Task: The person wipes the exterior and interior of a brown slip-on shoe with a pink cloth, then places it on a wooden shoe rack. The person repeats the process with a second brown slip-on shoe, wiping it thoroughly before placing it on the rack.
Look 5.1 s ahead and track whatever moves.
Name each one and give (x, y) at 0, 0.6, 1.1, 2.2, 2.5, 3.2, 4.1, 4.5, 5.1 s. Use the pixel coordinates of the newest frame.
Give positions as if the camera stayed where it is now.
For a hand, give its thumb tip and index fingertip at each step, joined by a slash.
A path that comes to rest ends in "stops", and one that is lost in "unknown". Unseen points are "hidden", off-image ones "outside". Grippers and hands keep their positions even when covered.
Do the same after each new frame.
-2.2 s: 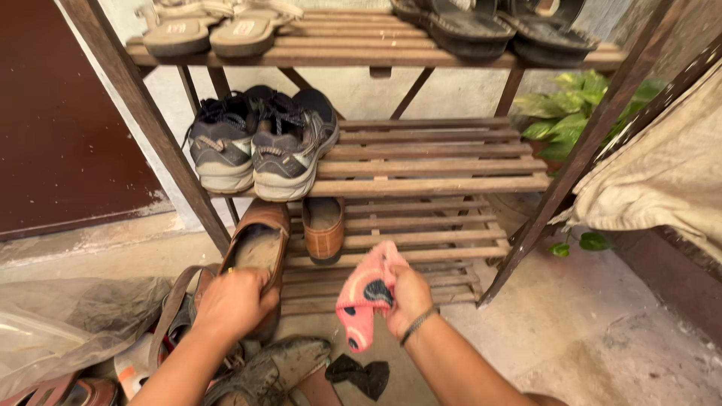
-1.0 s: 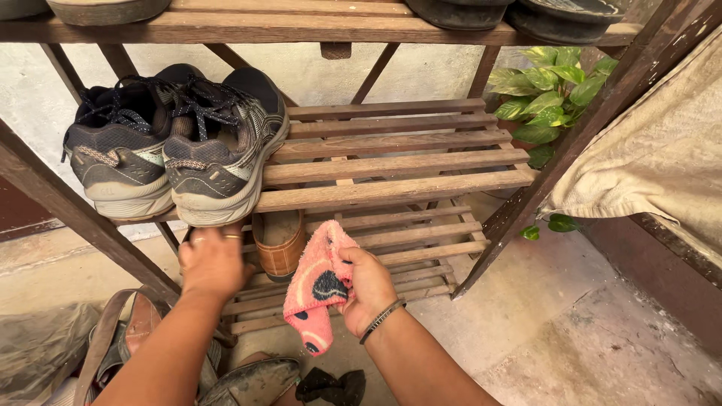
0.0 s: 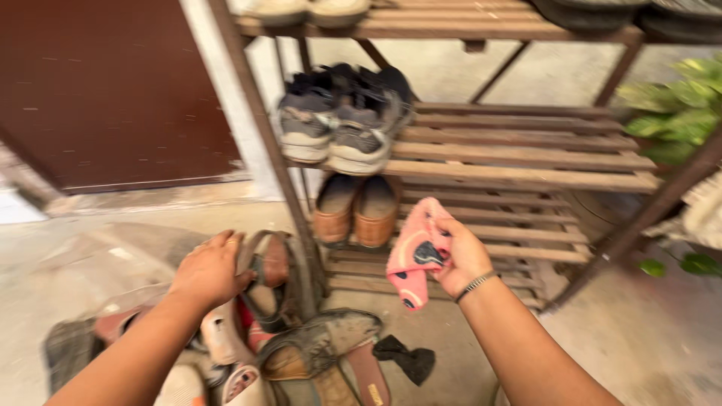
pink patterned cloth: (417, 250) (338, 265) (318, 265) (300, 351) (296, 365) (302, 372) (333, 333) (324, 332) hidden
black leather loafer: (265, 291) (265, 291) (265, 291) (265, 291) (243, 302) (240, 336) (307, 215) (310, 188) (317, 197)
left hand: (251, 275)/(239, 231) (127, 322)/(99, 284) (157, 329)/(129, 294) (169, 323)/(161, 292) (166, 323)/(159, 295) (172, 319)/(165, 290) (278, 262)/(299, 261) (275, 218)/(310, 212) (296, 215)/(318, 215)
right hand: (437, 222)/(428, 217) (336, 238)/(335, 224) (319, 224)/(314, 224) (284, 343)/(282, 318) (279, 354)/(284, 329) (303, 362)/(305, 352) (331, 325)/(344, 308) (324, 323)/(335, 310) (331, 324)/(339, 306)

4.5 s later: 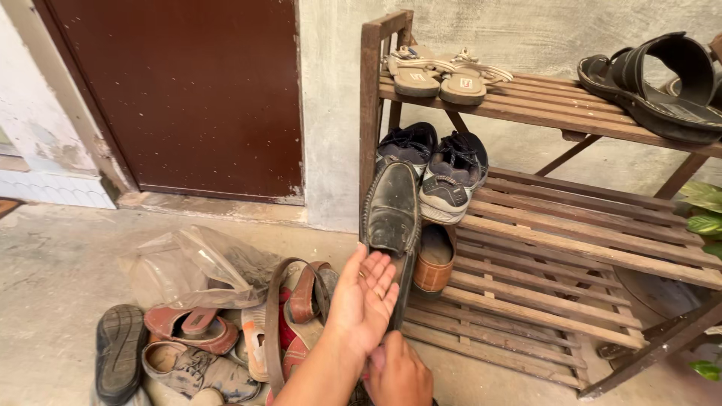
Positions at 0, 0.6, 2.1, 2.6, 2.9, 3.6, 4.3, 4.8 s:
pink patterned cloth: (373, 363) hidden (472, 286) (401, 282) (399, 292) (471, 254) (461, 264) (401, 319)
black leather loafer: (391, 231) (387, 239) (403, 299) (414, 302) (419, 300) (403, 314) (406, 299) (397, 277)
left hand: (359, 251)/(381, 251) (366, 251)/(379, 255) (374, 295)/(400, 298) (384, 296)/(416, 303) (389, 298)/(417, 304) (385, 293)/(409, 298) (372, 290)/(401, 292) (354, 278)/(389, 278)
right hand: (373, 355)/(385, 345) (376, 358)/(385, 343) (481, 282)/(483, 270) (417, 312)/(418, 290) (419, 313)/(409, 293) (463, 277)/(461, 261) (452, 287)/(464, 259) (403, 336)/(404, 312)

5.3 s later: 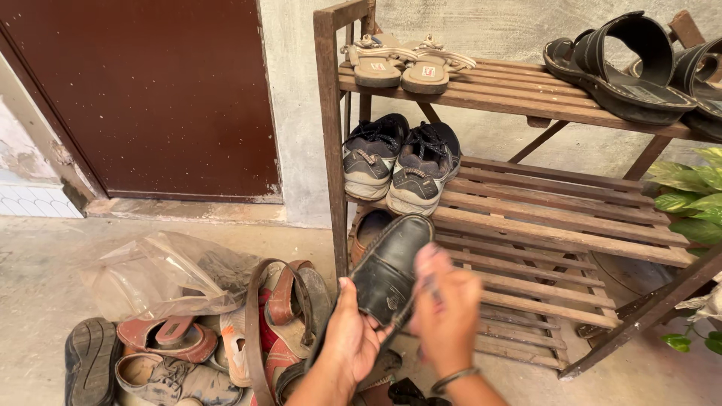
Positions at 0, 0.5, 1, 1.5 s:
pink patterned cloth: (430, 274) (434, 271) (413, 272) (427, 262)
black leather loafer: (381, 284) (382, 303) (349, 327) (350, 308)
left hand: (343, 281)/(372, 279) (352, 291)/(378, 292) (369, 297)/(386, 305) (363, 291)/(372, 301)
right hand: (424, 291)/(429, 265) (430, 284)/(440, 261) (425, 292)/(420, 276) (428, 281)/(425, 263)

